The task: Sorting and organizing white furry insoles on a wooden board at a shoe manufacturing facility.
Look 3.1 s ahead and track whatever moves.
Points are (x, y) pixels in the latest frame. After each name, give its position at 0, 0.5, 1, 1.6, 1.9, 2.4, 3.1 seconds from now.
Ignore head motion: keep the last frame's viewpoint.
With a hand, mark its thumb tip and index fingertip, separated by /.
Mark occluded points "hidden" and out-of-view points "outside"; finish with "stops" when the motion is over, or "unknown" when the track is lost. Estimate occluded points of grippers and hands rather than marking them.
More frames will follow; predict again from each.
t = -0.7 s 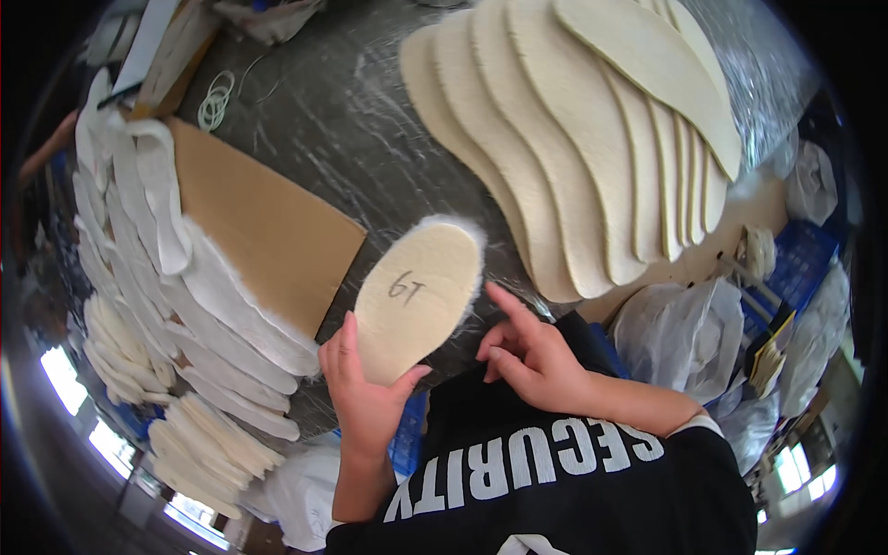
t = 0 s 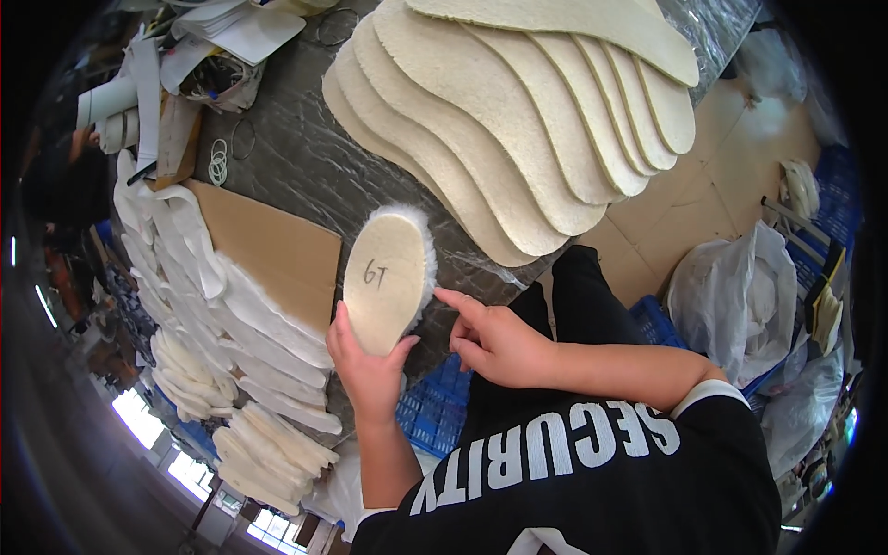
cream insole marked 6T with white fur layer: (386, 282) (393, 277) (398, 312) (358, 341) (378, 341) (383, 337) (382, 335)
left hand: (412, 342)/(339, 305) (418, 332)/(346, 303) (402, 381)/(343, 342) (381, 368)/(389, 358) (395, 353)/(403, 352) (380, 369)/(387, 366) (378, 369)/(388, 365)
right hand: (459, 347)/(440, 295) (441, 341)/(376, 310) (448, 326)/(352, 304) (403, 367)/(320, 351) (428, 362)/(350, 361) (437, 361)/(357, 355) (437, 361)/(358, 353)

